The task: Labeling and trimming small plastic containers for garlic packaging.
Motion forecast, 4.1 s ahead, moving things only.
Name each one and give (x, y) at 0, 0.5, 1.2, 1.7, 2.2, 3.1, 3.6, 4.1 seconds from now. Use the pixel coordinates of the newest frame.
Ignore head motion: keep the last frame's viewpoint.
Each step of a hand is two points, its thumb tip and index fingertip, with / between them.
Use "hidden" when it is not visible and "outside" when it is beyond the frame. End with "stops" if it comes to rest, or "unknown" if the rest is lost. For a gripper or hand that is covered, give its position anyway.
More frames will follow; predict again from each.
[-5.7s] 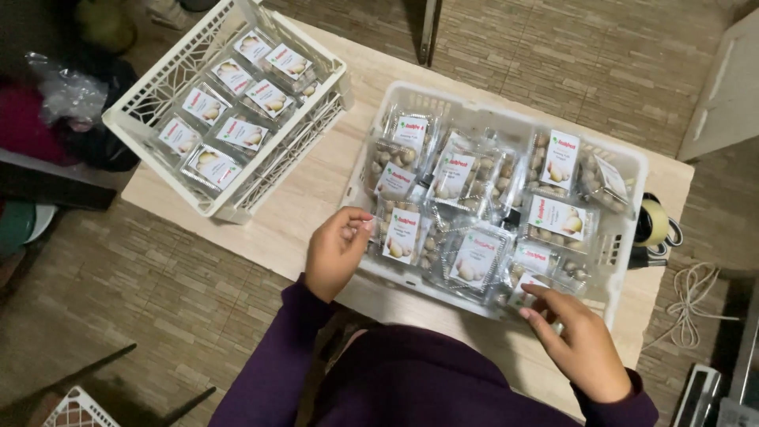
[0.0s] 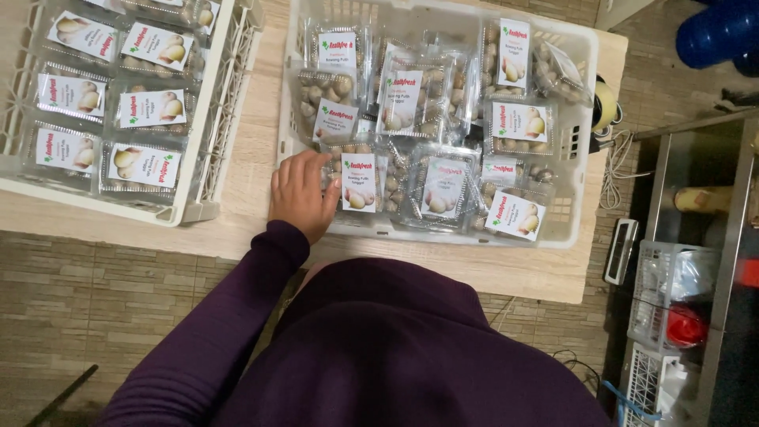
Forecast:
labeled clear garlic pack: (364, 183) (364, 183) (364, 183) (364, 183) (364, 183) (360, 176) (444, 146) (457, 140)
empty clear plastic clamshell: (436, 187) (436, 187) (436, 187) (414, 178) (245, 194) (253, 188) stops
left hand: (337, 179)/(327, 158) (339, 181)/(328, 158) (338, 181)/(333, 178) (288, 173)/(337, 191) (195, 225)/(232, 207) (262, 230)/(258, 244) (260, 234)/(237, 230) (273, 210)/(265, 196)

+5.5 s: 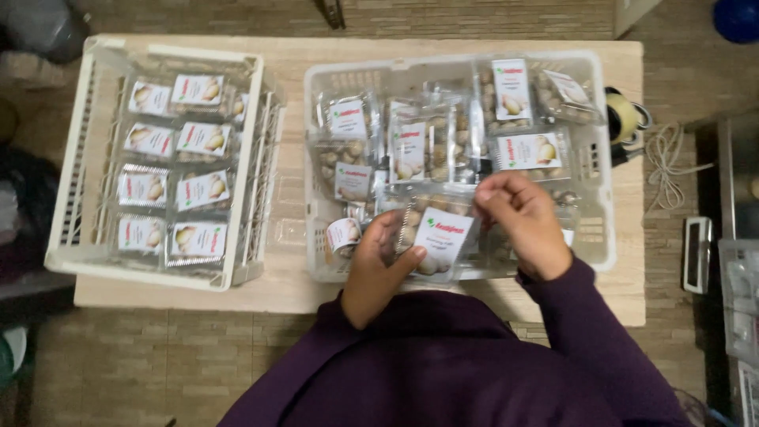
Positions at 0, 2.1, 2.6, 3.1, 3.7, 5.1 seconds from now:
labeled clear garlic pack: (436, 235) (404, 277) (303, 343) (373, 304) (389, 238) (379, 254)
black and white scissors: hidden hidden hidden hidden (502, 250) (462, 247)
left hand: (422, 250)/(403, 212) (392, 291)/(391, 267) (314, 336)/(310, 308) (372, 299)/(362, 263) (387, 250)/(370, 213) (373, 261)/(366, 231)

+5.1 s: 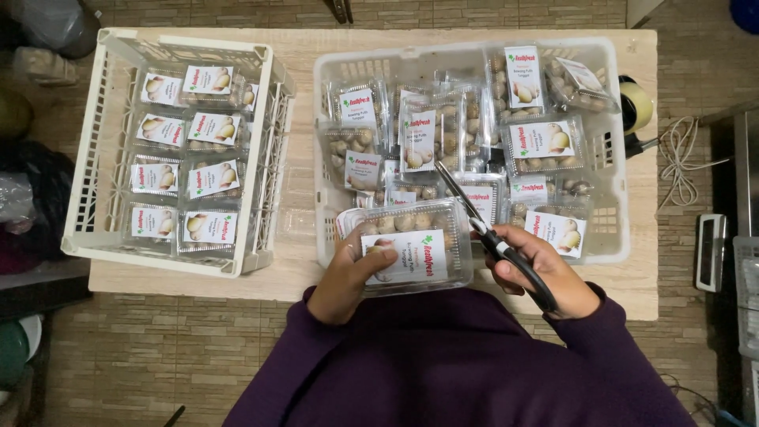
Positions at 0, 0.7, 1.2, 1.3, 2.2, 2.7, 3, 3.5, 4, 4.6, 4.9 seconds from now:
labeled clear garlic pack: (409, 247) (427, 242) (444, 200) (442, 200) (436, 245) (378, 187) (384, 193) (378, 198) (378, 200) (368, 205) (363, 207)
black and white scissors: (492, 241) (520, 155) (568, 133) (567, 132) (521, 126) (469, 216) stops
left hand: (403, 254)/(392, 224) (412, 238)/(415, 213) (383, 212)/(396, 195) (386, 212)/(393, 200) (428, 241)/(440, 211) (369, 219)/(374, 202) (369, 223)/(372, 203) (377, 216)/(377, 194) (379, 216)/(379, 197) (375, 210)/(372, 194) (371, 212)/(367, 195)
right hand: (496, 264)/(480, 240) (489, 204)/(502, 166) (520, 179)/(545, 145) (519, 179)/(543, 145) (493, 179)/(507, 144) (465, 242)/(452, 209) (464, 235)/(450, 205) stops

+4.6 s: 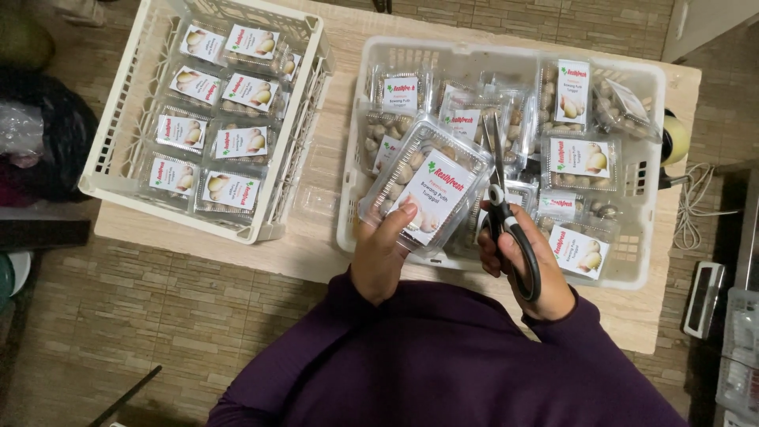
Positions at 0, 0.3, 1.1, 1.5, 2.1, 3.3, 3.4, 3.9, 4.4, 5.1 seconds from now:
labeled clear garlic pack: (428, 189) (424, 189) (276, 158) (144, 162) (146, 154) (161, 169) stops
clear garlic pack with off-center label: (384, 141) (384, 141) (384, 141) (384, 141) (384, 141) (404, 151) (406, 148) (421, 125) (426, 108) (522, 113)
black and white scissors: (502, 216) (501, 216) (628, 196) hidden hidden (609, 294) stops
left hand: (417, 198)/(412, 182) (413, 199)/(408, 183) (275, 176)/(268, 158) (129, 144)/(106, 148) (188, 148)/(189, 132) (404, 120)/(385, 114) (401, 114)/(383, 110) (383, 110)/(403, 105) (399, 116)/(418, 117) (486, 158)/(485, 145)
right hand: (502, 233)/(482, 208) (501, 235)/(482, 210) (634, 148)/(627, 190) unknown

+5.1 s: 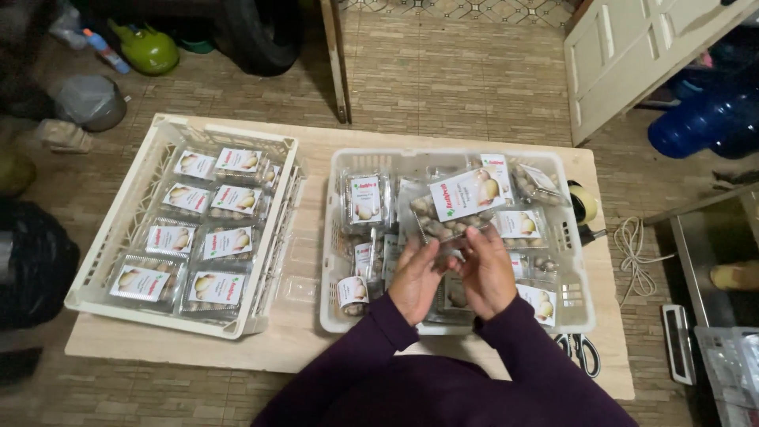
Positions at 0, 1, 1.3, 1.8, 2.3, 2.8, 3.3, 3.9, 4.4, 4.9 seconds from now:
clear garlic pack with off-center label: (453, 204) (452, 228) (443, 230) (442, 234) (429, 239) (414, 230) (389, 214) (386, 231) (431, 233) (400, 231)
left hand: (434, 241)/(432, 230) (456, 224)/(452, 218) (433, 223)/(431, 225) (438, 225)/(429, 219) (442, 225)/(414, 219) (428, 216)/(406, 213) (398, 204)/(384, 200) (398, 226)/(386, 211) (450, 247)/(445, 226) (425, 246)/(411, 230)
right hand: (468, 226)/(474, 232) (539, 271)/(541, 254) (499, 287)/(507, 269) (489, 264)/(493, 264) (483, 259)/(484, 263) (451, 295)/(446, 298) (519, 314)/(518, 318) (586, 299)/(599, 308) (611, 267)/(622, 261) (626, 270)/(644, 257)

